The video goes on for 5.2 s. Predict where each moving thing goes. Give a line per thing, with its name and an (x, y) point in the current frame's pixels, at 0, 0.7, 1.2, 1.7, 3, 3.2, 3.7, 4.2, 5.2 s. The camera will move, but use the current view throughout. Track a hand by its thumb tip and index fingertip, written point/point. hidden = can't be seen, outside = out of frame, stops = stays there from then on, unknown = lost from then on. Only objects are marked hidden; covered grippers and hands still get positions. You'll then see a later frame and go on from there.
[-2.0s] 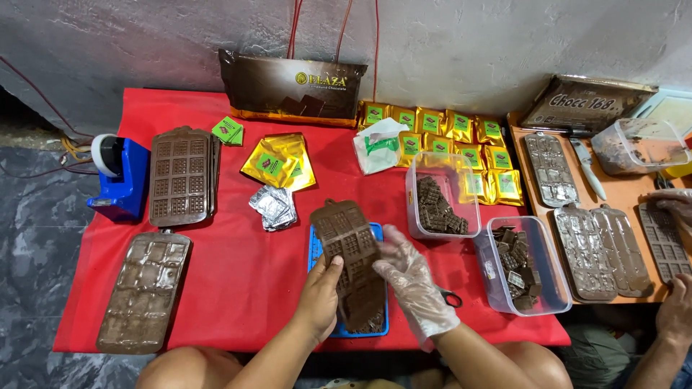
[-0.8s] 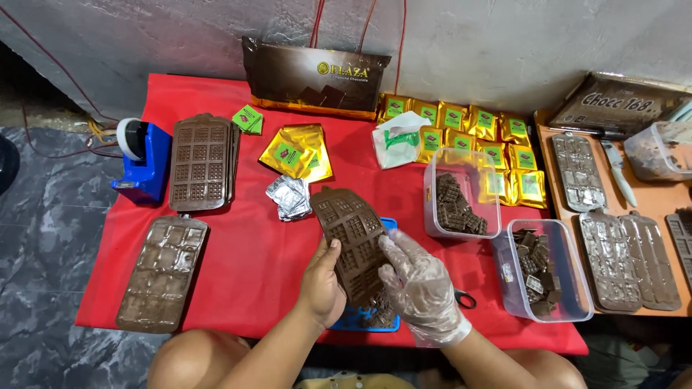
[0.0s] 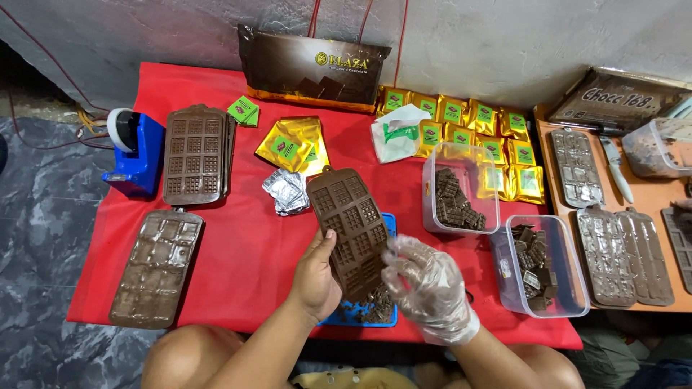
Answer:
empty brown silicone chocolate mold: (351, 232) (357, 236) (388, 234) (369, 265) (278, 216) (217, 169) (195, 155) stops
chocolate-filled brown silicone mold: (157, 268) (157, 268) (157, 268) (157, 268) (157, 268) (157, 268) (157, 268) (152, 270) (254, 275)
left hand: (330, 231)/(345, 214) (333, 237)/(345, 217) (357, 250)/(326, 220) (355, 251)/(366, 232) (257, 200)/(262, 183) (203, 159)/(197, 138) (205, 170)/(189, 150) (202, 261)/(151, 228) (217, 255)/(169, 195)
right hand: (397, 266)/(406, 274) (376, 266)/(381, 264) (390, 263)/(391, 239) (357, 294)/(365, 242) (398, 256)/(395, 247) (391, 259)/(388, 250) (384, 269)/(383, 254) (376, 277)/(374, 261) (371, 277)/(374, 257)

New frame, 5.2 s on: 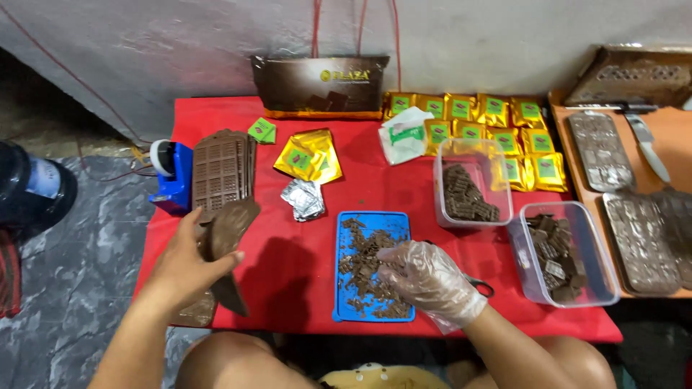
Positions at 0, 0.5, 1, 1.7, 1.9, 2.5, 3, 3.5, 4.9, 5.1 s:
chocolate-filled brown silicone mold: (227, 249) (368, 268) (353, 265) (370, 247) (376, 247) (378, 246) (377, 249) stops
left hand: (239, 258)/(200, 210) (389, 240)/(343, 221) (351, 234)/(362, 232) (355, 247)/(365, 247) (358, 251)/(361, 258) (358, 249)/(365, 258) (358, 250)/(365, 257) (353, 247)/(362, 248) (358, 253)/(373, 249) (360, 254)/(371, 251)
right hand: (380, 273)/(381, 254) (350, 281)/(363, 214) (386, 266)/(384, 231) (412, 249)/(415, 248) (420, 247)/(421, 249) (417, 245)/(410, 251) (420, 248)/(416, 249) (414, 248)/(416, 260) (408, 249)/(402, 258) (410, 249)/(403, 255)

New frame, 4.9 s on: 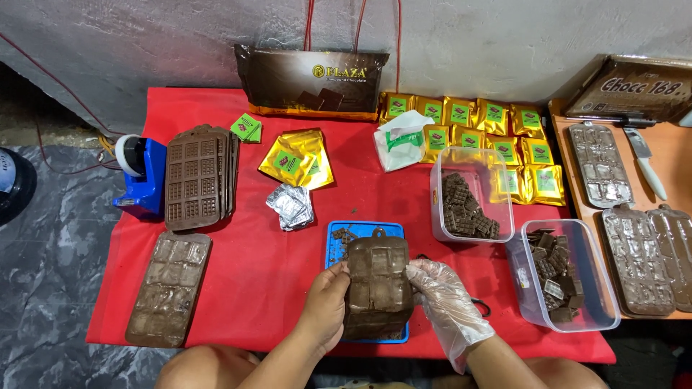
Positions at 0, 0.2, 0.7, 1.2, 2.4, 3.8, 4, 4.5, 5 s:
chocolate-filled brown silicone mold: (378, 285) (378, 289) (378, 288) (378, 289) (376, 289) (376, 290) (374, 289) (317, 257) (375, 293)
left hand: (349, 269)/(364, 265) (350, 270)/(362, 266) (353, 272)/(357, 273) (357, 273)/(369, 261) (364, 265)/(366, 267) (375, 283)/(374, 282) (369, 278)/(373, 273) (299, 234)/(299, 228) (357, 267)/(367, 259)
right hand: (404, 267)/(396, 277) (405, 267)/(397, 274) (407, 267)/(400, 274) (408, 268)/(405, 278) (404, 269)/(399, 276) (387, 297)/(373, 282) (393, 291)/(383, 280) (389, 282)/(395, 278) (405, 269)/(405, 277)

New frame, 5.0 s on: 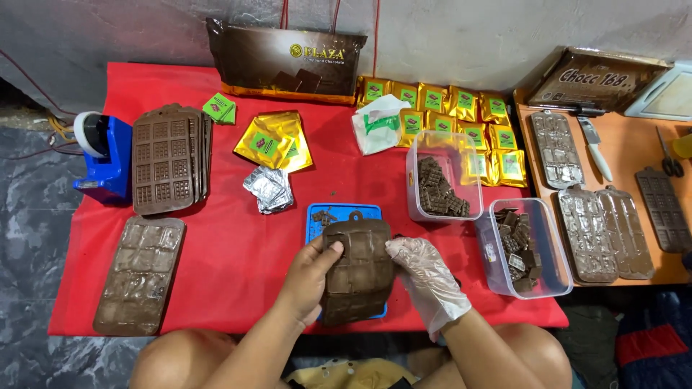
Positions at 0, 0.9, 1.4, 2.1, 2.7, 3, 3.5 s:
left hand: (339, 244)/(348, 237) (344, 249)/(356, 247) (348, 254)/(350, 241) (353, 254)/(345, 235) (361, 258)/(344, 237) (357, 256)/(341, 232) (352, 255)/(333, 235)
right hand: (385, 245)/(385, 253) (387, 251)/(394, 275) (385, 254)/(391, 270) (382, 254)/(385, 272) (380, 255)/(385, 273) (379, 253)/(384, 273) (348, 281)/(364, 249)

